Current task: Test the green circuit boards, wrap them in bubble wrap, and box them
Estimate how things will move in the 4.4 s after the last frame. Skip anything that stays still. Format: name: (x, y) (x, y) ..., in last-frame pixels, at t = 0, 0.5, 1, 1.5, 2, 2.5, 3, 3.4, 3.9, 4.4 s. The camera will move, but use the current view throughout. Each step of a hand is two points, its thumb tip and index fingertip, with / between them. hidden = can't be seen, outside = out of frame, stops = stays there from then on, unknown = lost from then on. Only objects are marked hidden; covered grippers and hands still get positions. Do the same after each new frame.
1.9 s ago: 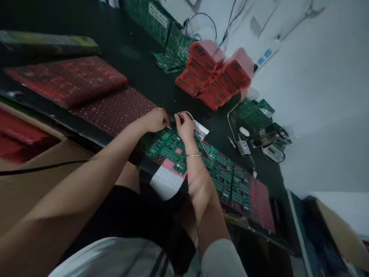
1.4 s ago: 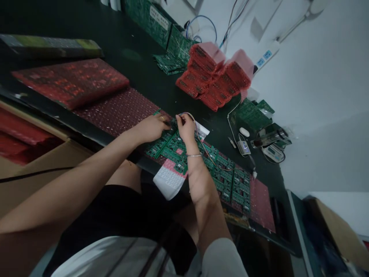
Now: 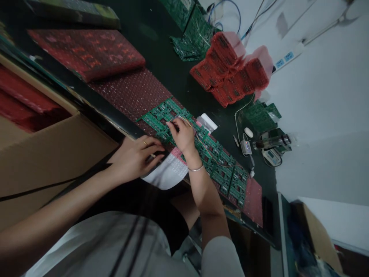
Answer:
thin test cable with connector: (197, 135) (197, 136) (197, 137) (197, 137) (198, 134) (194, 123) (192, 123) (195, 125) (191, 121) (203, 126)
left hand: (163, 154)/(165, 152) (172, 168)/(176, 171) (167, 147)/(167, 150) (161, 131)/(160, 134) (164, 146)/(164, 140) (162, 147)/(165, 137) (163, 149)/(166, 140) (174, 171)/(178, 172) (173, 157)/(172, 159) (165, 102)/(157, 103)
right hand: (165, 121)/(169, 126) (166, 121)/(169, 126) (167, 121)/(169, 126) (166, 121)/(169, 126) (167, 117)/(170, 124) (162, 111)/(160, 112) (160, 110)/(161, 112) (161, 110)/(163, 112) (163, 111)/(163, 112) (182, 105)/(181, 108)

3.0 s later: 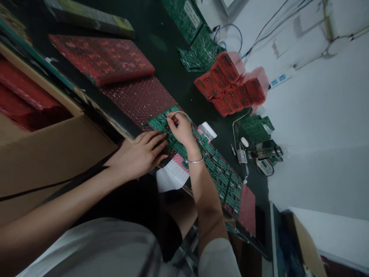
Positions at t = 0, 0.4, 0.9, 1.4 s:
thin test cable with connector: (195, 131) (197, 133) (194, 129) (204, 134)
left hand: (167, 154)/(170, 146) (176, 177)/(179, 178) (177, 163)/(174, 165) (171, 109)/(162, 110)
right hand: (166, 117)/(166, 118) (167, 117)/(168, 118) (169, 118)/(168, 118) (186, 113)/(184, 116)

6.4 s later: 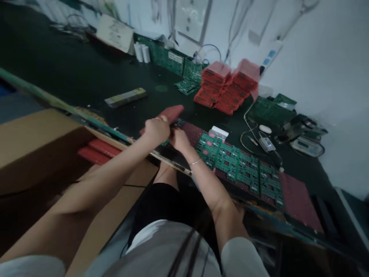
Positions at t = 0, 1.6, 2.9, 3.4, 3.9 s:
red bubble-wrap bundle of circuit boards: (167, 118) hidden (192, 137) (189, 137) (215, 140)
right hand: (170, 134)/(167, 133) (184, 146)/(190, 141) (212, 157)/(212, 150) stops

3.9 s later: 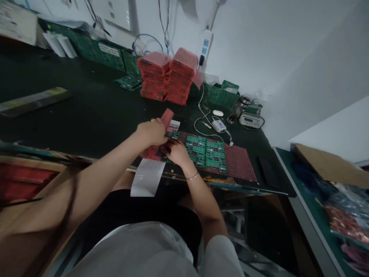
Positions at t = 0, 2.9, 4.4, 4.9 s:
red bubble-wrap bundle of circuit boards: (160, 132) hidden (194, 145) hidden
right hand: (164, 149)/(163, 146) (210, 154)/(212, 149) (217, 161)/(220, 156) (208, 163)/(208, 158)

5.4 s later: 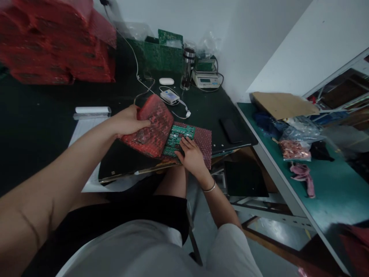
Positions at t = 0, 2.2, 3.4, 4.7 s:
red bubble-wrap bundle of circuit boards: hidden (116, 133) (115, 171) (110, 177)
right hand: (175, 151)/(177, 141) (144, 139)/(142, 131) (147, 175)/(154, 169) (144, 181)/(147, 185)

